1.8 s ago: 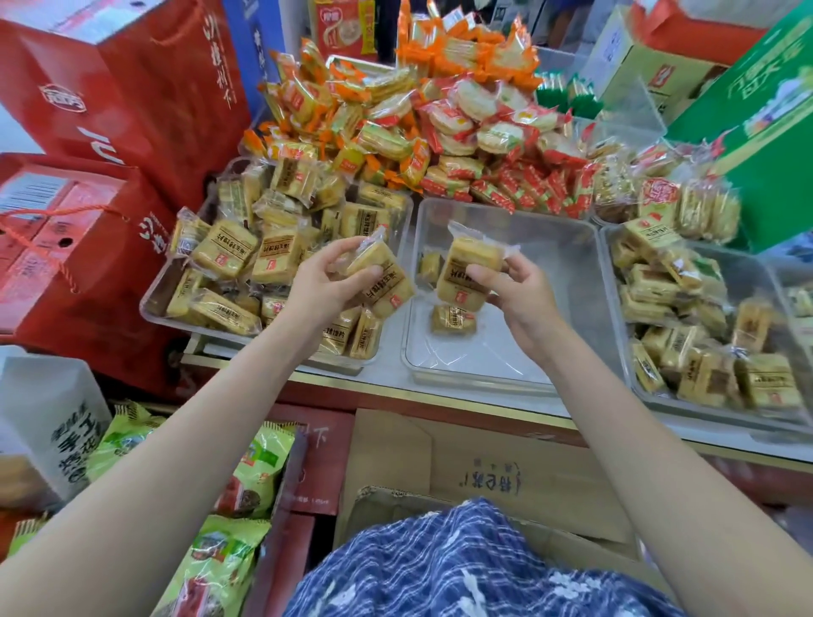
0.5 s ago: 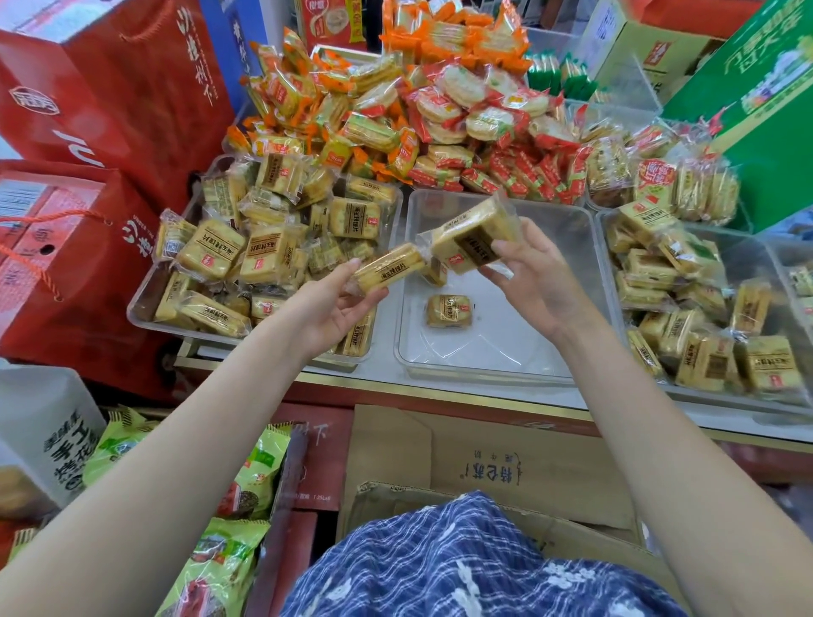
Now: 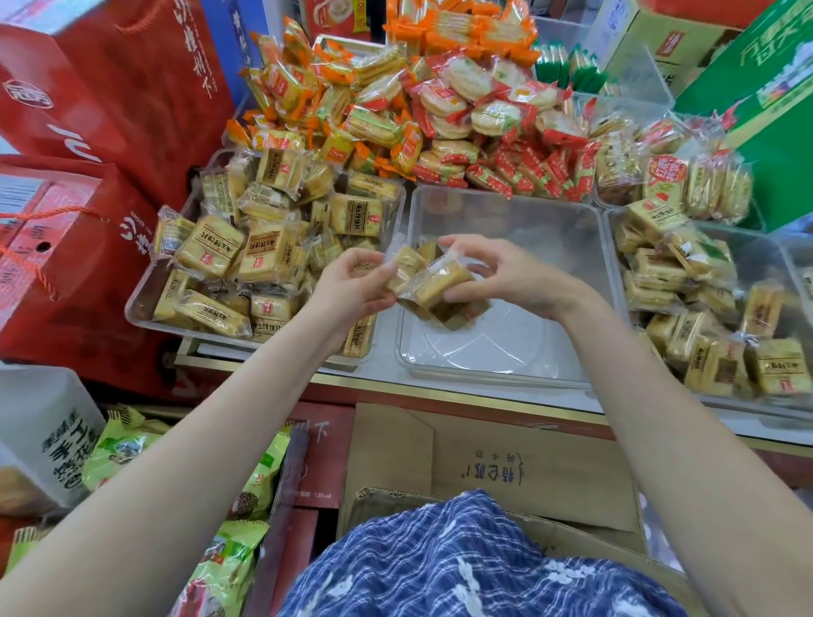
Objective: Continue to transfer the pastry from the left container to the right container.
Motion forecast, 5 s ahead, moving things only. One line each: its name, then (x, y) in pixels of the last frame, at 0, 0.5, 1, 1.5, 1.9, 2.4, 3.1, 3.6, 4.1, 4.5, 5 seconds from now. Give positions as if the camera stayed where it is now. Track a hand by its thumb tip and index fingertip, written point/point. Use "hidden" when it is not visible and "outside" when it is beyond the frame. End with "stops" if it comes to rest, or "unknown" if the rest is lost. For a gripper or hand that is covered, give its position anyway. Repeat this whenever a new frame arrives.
wrapped yellow pastry: (405, 267) (479, 338) (463, 348) stops
wrapped yellow pastry: (440, 285) (467, 311) (482, 322) (482, 322) (482, 322) (482, 322) (482, 322) (482, 322) hidden hidden hidden
wrapped yellow pastry: hidden hidden hidden (371, 278) (391, 272) (408, 243) (412, 241) (466, 305) (495, 307) stops
wrapped yellow pastry: hidden hidden hidden hidden hidden hidden hidden hidden hidden (277, 308) (333, 310)
wrapped yellow pastry: hidden hidden hidden hidden hidden hidden hidden (329, 324) (326, 320) (324, 317) (368, 290)
left hand: (393, 266)/(388, 263) (330, 294)/(333, 277) (313, 320)/(324, 296) (346, 281)/(343, 277) (352, 278)/(351, 273) (380, 268)/(385, 269) (386, 266)/(378, 263) (316, 322)/(321, 298) (271, 340)/(272, 304) (265, 341)/(266, 308) (343, 332)/(336, 270)
right hand: (446, 296)/(445, 278) (460, 328)/(462, 311) (345, 321)/(340, 289) (391, 270)/(399, 263) (429, 262)/(429, 263) (450, 240)/(456, 245) (451, 251)/(459, 249) (490, 300)/(489, 296) (332, 334)/(323, 275) (328, 345)/(315, 286) (347, 316)/(354, 249)

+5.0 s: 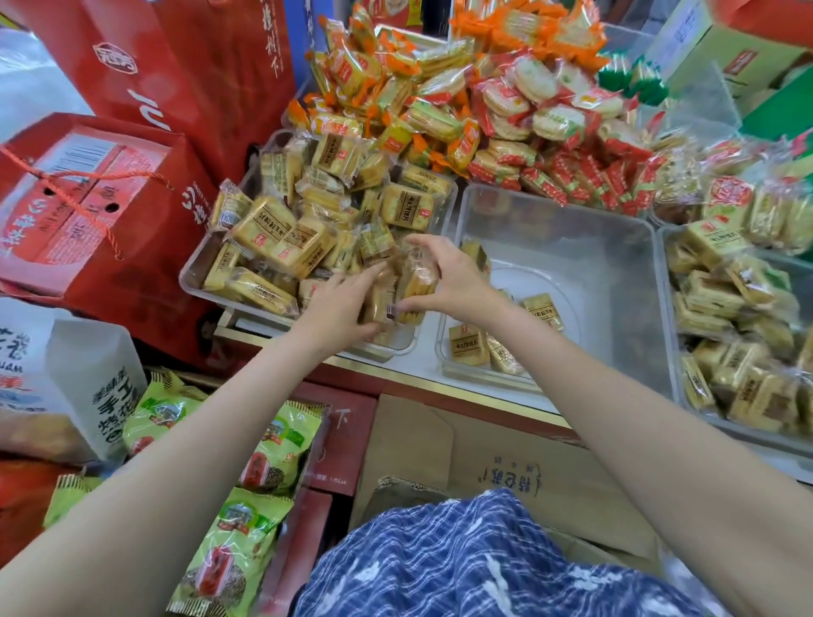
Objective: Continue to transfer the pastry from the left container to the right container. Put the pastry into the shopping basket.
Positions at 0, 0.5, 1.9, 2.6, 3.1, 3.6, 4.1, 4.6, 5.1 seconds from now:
wrapped yellow pastry: (379, 299) (389, 264) (487, 307) (540, 315) stops
wrapped yellow pastry: (417, 282) (467, 244) (627, 354) outside outside outside hidden hidden hidden
left hand: (385, 322)/(383, 260) (412, 267)/(383, 252) (531, 334)/(511, 327) (806, 473)/outside outside outside outside (412, 604)/(395, 551) (300, 383)/(292, 341)
right hand: (393, 306)/(405, 240) (455, 277)/(465, 210) (615, 379)/(634, 345) outside outside outside outside (576, 499)/(561, 462) (361, 307)/(372, 254)

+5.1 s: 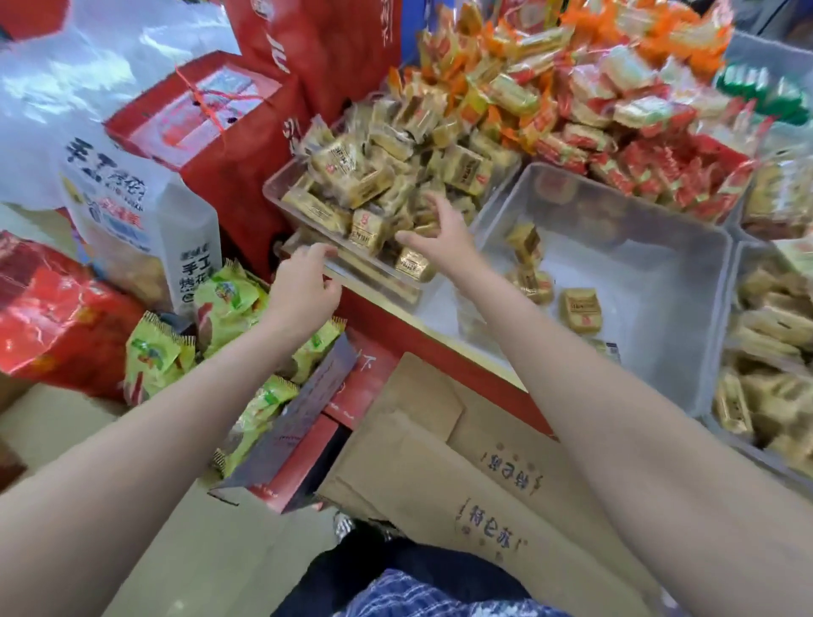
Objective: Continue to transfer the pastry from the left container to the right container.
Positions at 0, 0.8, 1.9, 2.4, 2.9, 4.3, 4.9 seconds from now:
wrapped yellow pastry: hidden (437, 188) (542, 213) (556, 216) (559, 226) (572, 218) (566, 311)
wrapped yellow pastry: hidden (367, 189) (471, 212) (482, 207) (494, 215) (488, 206) (519, 307)
left hand: (324, 277)/(329, 245) (371, 197)/(376, 184) (485, 229)/(470, 169) (490, 236)/(491, 162) (498, 242)/(508, 175) (473, 198)/(469, 215) (489, 250)/(506, 257)
right hand: (393, 232)/(418, 194) (426, 203)/(451, 168) (525, 245)/(562, 183) (545, 253)/(580, 169) (547, 248)/(582, 216) (582, 228)/(590, 226) (597, 318)/(579, 305)

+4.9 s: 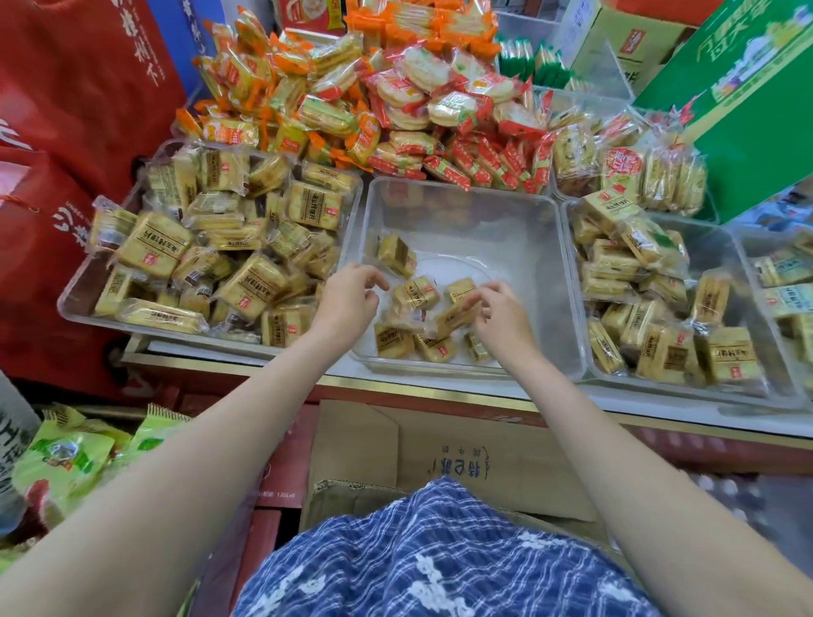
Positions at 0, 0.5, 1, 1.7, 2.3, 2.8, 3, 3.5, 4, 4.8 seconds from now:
wrapped yellow pastry: hidden hidden hidden (305, 254) (322, 270) (327, 262) (320, 261) (344, 279) (353, 275) (351, 270)
wrapped yellow pastry: (314, 206) (314, 206) (310, 204) (325, 226) (396, 252) (402, 244) (428, 219) (430, 206) (417, 232) (405, 250)
left hand: (364, 289)/(383, 288) (240, 314)/(241, 285) (231, 310)/(243, 291) (285, 243)/(279, 235) (342, 293)/(323, 229) (347, 293)/(330, 233) (334, 274)/(313, 235) (345, 296)/(334, 264) (353, 287)/(326, 239) (351, 277)/(325, 240)
right hand: (482, 313)/(464, 306) (321, 241)/(323, 214) (304, 265)/(286, 206) (310, 271)/(303, 239) (393, 272)/(405, 224) (407, 262)/(418, 219) (425, 240)/(447, 230) (439, 214)/(423, 211) (417, 243)/(437, 218) (409, 269)/(411, 241)

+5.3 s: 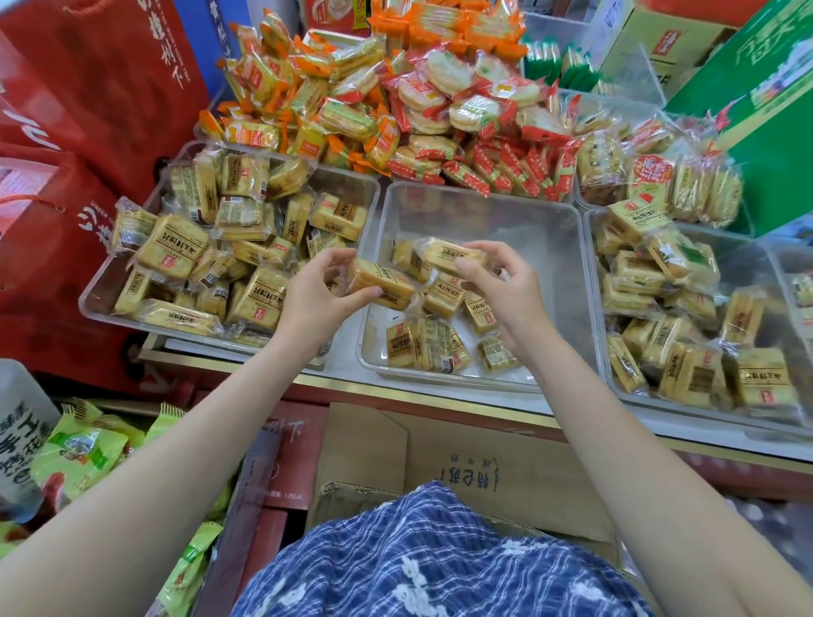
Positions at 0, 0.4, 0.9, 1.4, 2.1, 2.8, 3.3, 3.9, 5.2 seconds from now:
wrapped yellow pastry: (381, 282) (419, 324) (384, 340) stops
wrapped yellow pastry: (451, 257) (474, 313) (444, 294) (440, 293) hidden hidden hidden hidden hidden
wrapped yellow pastry: (263, 299) (263, 299) (263, 299) (266, 296) (338, 256) (357, 271) (373, 283) (397, 275) (444, 305)
left hand: (378, 289)/(357, 250) (421, 309)/(407, 304) (327, 289)/(337, 269) (252, 321)/(241, 293) (313, 256)/(321, 247) (318, 257)/(311, 261) (335, 272)/(342, 251) (350, 265)/(346, 269) (303, 320)/(295, 302)
right hand: (454, 261)/(458, 253) (470, 281)/(481, 294) (448, 273)/(442, 265) (278, 290)/(289, 264) (363, 246)/(364, 243) (396, 261)/(390, 272) (400, 259)/(394, 257) (432, 256)/(427, 255) (474, 303)/(458, 290)

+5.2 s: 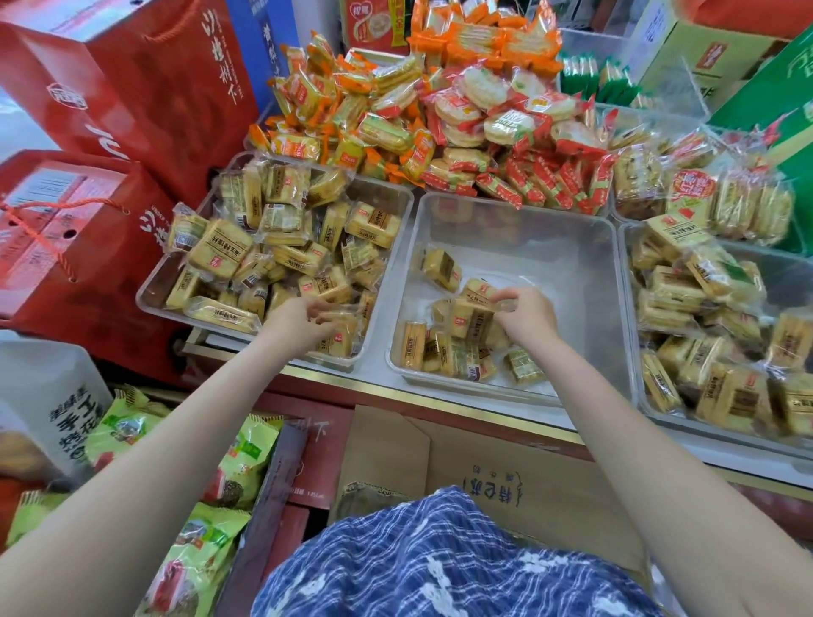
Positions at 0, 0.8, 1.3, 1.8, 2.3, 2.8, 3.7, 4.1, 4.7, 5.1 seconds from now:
wrapped yellow pastry: (473, 314) (456, 310) (456, 310) (456, 310) (456, 310) (456, 310) (456, 310) (456, 310) (456, 310) hidden
wrapped yellow pastry: (334, 331) (366, 306) (395, 290) (392, 258) (423, 275) (424, 299) (486, 362) stops
wrapped yellow pastry: hidden hidden hidden hidden hidden hidden (360, 254) (351, 253) (369, 267) (375, 272)
left hand: (336, 322)/(329, 305) (366, 285)/(358, 268) (381, 275)/(381, 276) (348, 251)/(350, 259) (388, 254)/(388, 213) (406, 267)/(404, 271) (267, 314)/(265, 294) (266, 313)/(269, 295) (343, 288)/(338, 268) (326, 276)/(328, 275)
right hand: (503, 313)/(487, 300) (394, 265)/(395, 265) (422, 279)/(421, 272) (438, 289)/(432, 285) (443, 271)/(446, 271) (444, 270)/(447, 261) (357, 266)/(345, 218) (353, 269)/(347, 235) (381, 251)/(388, 251) (404, 262)/(418, 275)

